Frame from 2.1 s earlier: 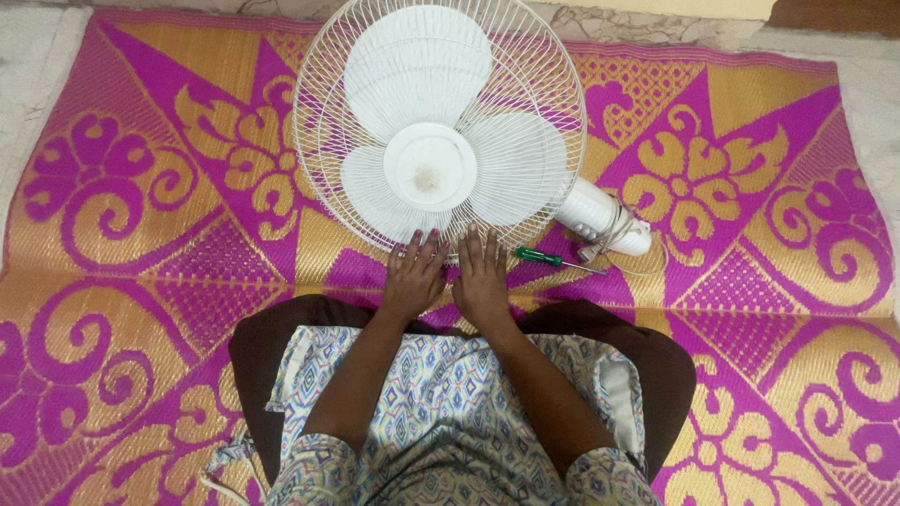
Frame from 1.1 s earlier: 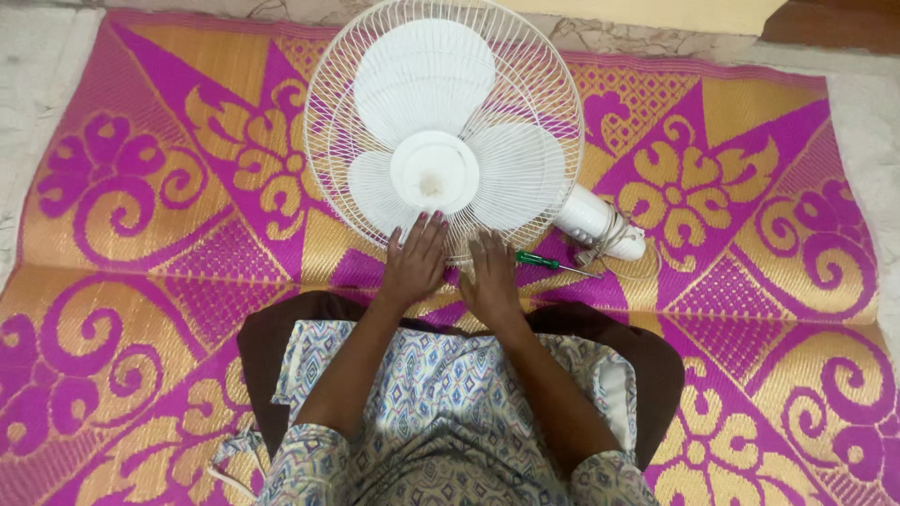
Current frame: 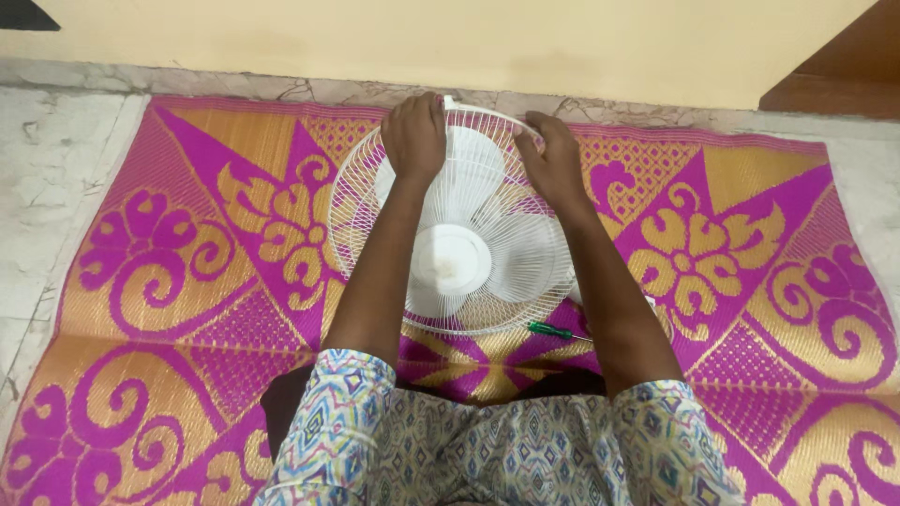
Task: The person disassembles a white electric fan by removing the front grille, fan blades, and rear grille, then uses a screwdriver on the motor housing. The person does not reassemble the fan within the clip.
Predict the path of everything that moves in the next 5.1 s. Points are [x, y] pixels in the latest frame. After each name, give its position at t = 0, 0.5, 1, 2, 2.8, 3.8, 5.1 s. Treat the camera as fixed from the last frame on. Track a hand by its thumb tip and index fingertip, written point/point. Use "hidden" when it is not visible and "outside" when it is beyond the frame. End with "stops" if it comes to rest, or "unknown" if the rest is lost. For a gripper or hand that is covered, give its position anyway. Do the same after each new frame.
white electric fan body with rear grille: [461, 228] [471, 232] [468, 229] [455, 203] [452, 203] [449, 200] [450, 193]
white wire front grille: [453, 242] [461, 246] [460, 245] [441, 213] [439, 217] [436, 213] [438, 207]
white plastic grille rim ring: [458, 218] [468, 222] [466, 218] [446, 190] [441, 192] [441, 189] [444, 180]
left hand: [436, 105]/[433, 110] [438, 104]/[438, 100] [438, 98]/[440, 95] [561, 195]/[565, 147] [563, 198]/[558, 154] [564, 194]/[558, 151] [578, 201]/[550, 157]
right hand: [519, 130]/[528, 116] [502, 121]/[506, 119] [509, 117]/[512, 111] [583, 182]/[570, 175] [583, 181]/[565, 181] [584, 189]/[572, 188] [580, 209]/[583, 201]

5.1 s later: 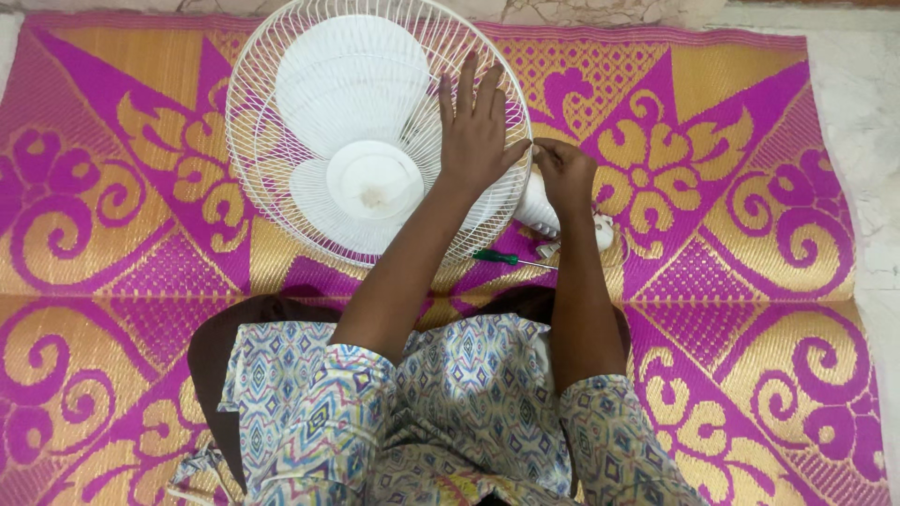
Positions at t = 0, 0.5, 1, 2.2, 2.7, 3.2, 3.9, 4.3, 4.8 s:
left hand: [529, 143]/[495, 92] [530, 147]/[500, 104] [527, 146]/[499, 101] [523, 172]/[525, 132] [530, 175]/[527, 144] [521, 176]/[522, 154] [490, 204]/[489, 176] [495, 212]/[490, 189] [498, 211]/[492, 191]
right hand: [534, 150]/[537, 140] [538, 148]/[526, 146] [539, 148]/[527, 147] [523, 162]/[521, 161] [521, 170]/[526, 169] [544, 176]/[551, 171] [496, 190]/[528, 163] stops

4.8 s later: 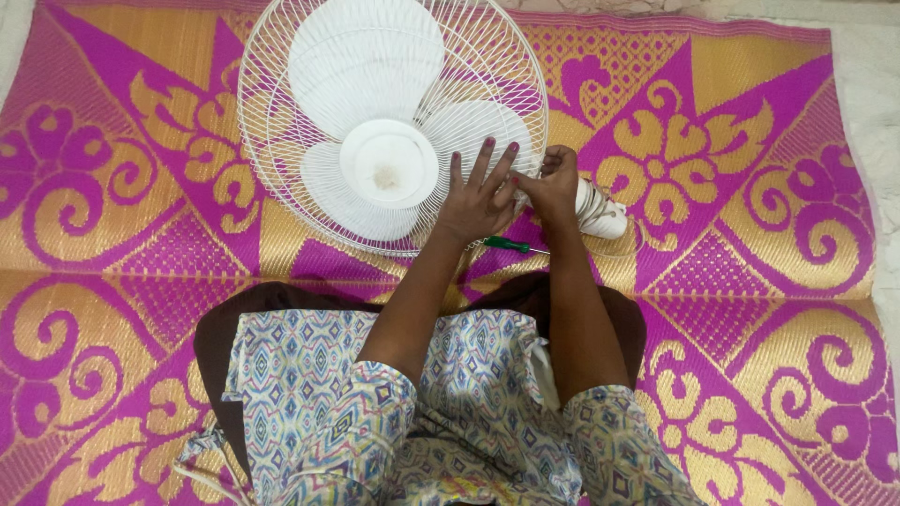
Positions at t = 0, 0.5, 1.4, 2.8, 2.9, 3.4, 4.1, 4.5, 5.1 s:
white plastic grille rim ring: [394, 110] [392, 110] [394, 108] [384, 121] [378, 121] [517, 90] [821, 72] [671, 75] [638, 83]
left hand: [516, 198]/[512, 177] [515, 195]/[511, 176] [499, 201]/[496, 171] [286, 201]/[272, 196] [280, 207]/[260, 200] [307, 193]/[297, 165] [330, 208]/[323, 195] [322, 211]/[311, 200] [313, 215]/[304, 210]
right hand: [514, 175]/[546, 149] [515, 174]/[545, 147] [501, 172]/[544, 152] [512, 169]/[512, 152] [524, 164]/[520, 148] [733, 149]/[715, 130] [802, 128]/[802, 140] [642, 153]/[647, 153] [612, 183]/[610, 176]

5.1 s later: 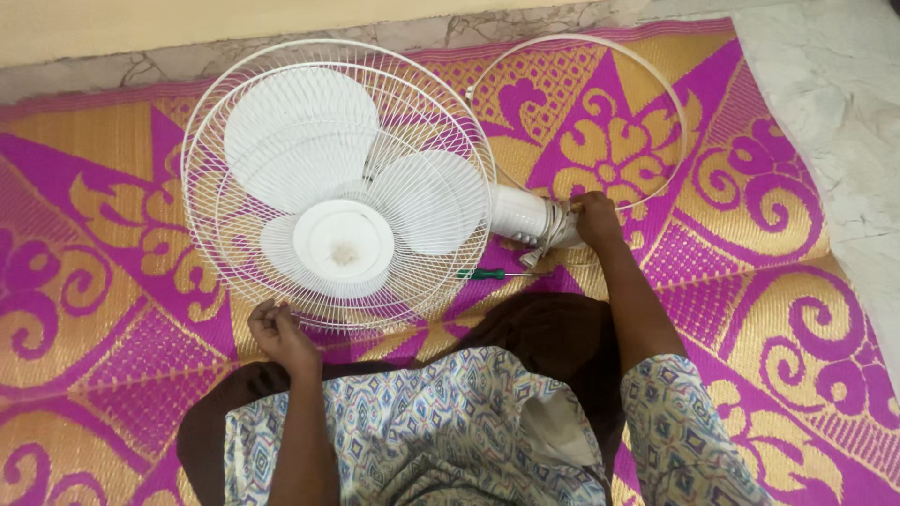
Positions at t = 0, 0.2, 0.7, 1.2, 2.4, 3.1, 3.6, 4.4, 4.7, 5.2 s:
white electric fan body with rear grille: [349, 194] [349, 194] [349, 195] [357, 193] [354, 181] [347, 180] [349, 150] stops
white wire front grille: [342, 218] [342, 218] [342, 218] [342, 218] [342, 216] [421, 222] [635, 154] [582, 91] [572, 96] [567, 96]
left hand: [283, 309]/[273, 306] [263, 314]/[254, 311] [250, 308]/[270, 304] [253, 306]/[272, 300] [241, 321]/[255, 299] [304, 288]/[288, 269] [298, 281]/[287, 270] [309, 282]/[292, 274] [309, 279]/[291, 271] [312, 285]/[294, 278]
right hand: [576, 206]/[573, 200] [573, 192]/[586, 195] [537, 206]/[578, 211] [539, 198]/[576, 195] [478, 207]/[494, 186] [633, 195]/[639, 177] [787, 150]/[853, 123] [551, 163]/[553, 157] [527, 184]/[525, 175] [550, 185]/[552, 174]

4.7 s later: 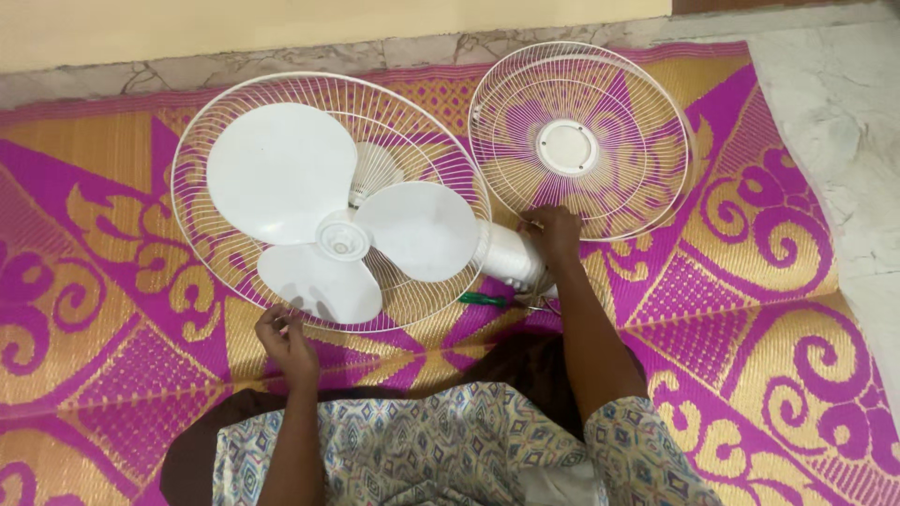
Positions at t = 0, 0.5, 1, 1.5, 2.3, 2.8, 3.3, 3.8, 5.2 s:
white electric fan body with rear grille: [332, 202] [332, 202] [332, 202] [335, 208] [311, 194] [303, 187] [309, 176] [322, 176] [330, 212]
white wire front grille: [571, 145] [567, 142] [539, 172] [539, 172] [550, 146] [574, 156] [664, 206] [668, 231] [650, 245]
left hand: [297, 316]/[279, 308] [301, 321]/[282, 314] [290, 321]/[279, 314] [241, 281]/[221, 271] [236, 298]/[215, 286] [249, 297]/[225, 274] [237, 289]/[222, 274] [247, 287]/[228, 275] [227, 328]/[213, 327]
right hand: [524, 226]/[522, 216] [548, 225]/[550, 214] [476, 259]/[484, 236] [457, 272]/[486, 239] [597, 216]/[614, 224] [615, 240]/[612, 238] [656, 275]/[650, 273] [648, 257]/[678, 267] [480, 246]/[482, 192]

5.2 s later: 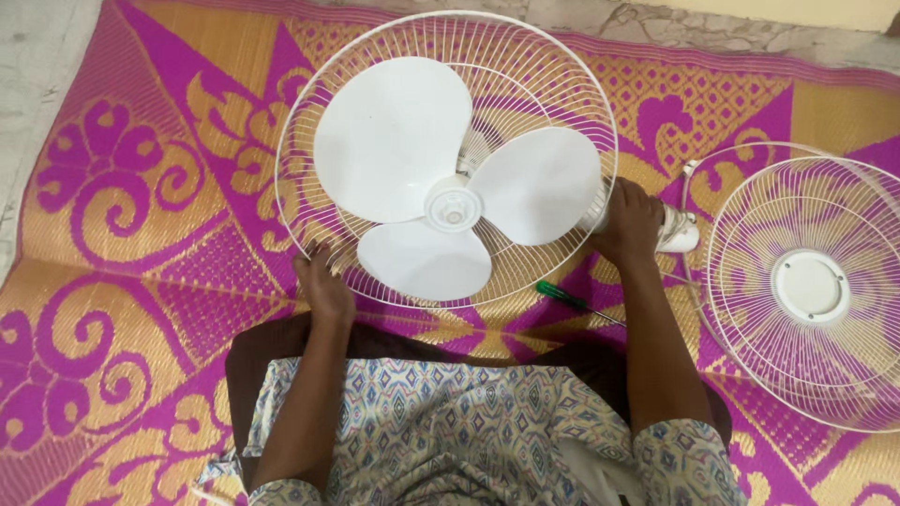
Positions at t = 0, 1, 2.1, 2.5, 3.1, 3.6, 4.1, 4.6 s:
white electric fan body with rear grille: [447, 160] [464, 159] [458, 167] [451, 173] [446, 167] [447, 166] [435, 168] [440, 184]
white three-blade fan propeller: [453, 205] [456, 207] [445, 210] [440, 212] [440, 209] [447, 199] [421, 217] [423, 231]
left hand: [324, 248]/[310, 244] [392, 269]/[357, 235] [423, 286]/[391, 238] [401, 271]/[364, 240] [399, 277]/[358, 236] [365, 279]/[330, 244] [378, 284]/[350, 243] [368, 271]/[352, 237]
right hand: [585, 234]/[609, 179] [521, 264]/[536, 240] [443, 215]/[463, 230] [437, 217]/[462, 227] [439, 216]/[467, 216] [449, 212]/[467, 200] [422, 229]/[453, 212] [421, 242]/[446, 236]

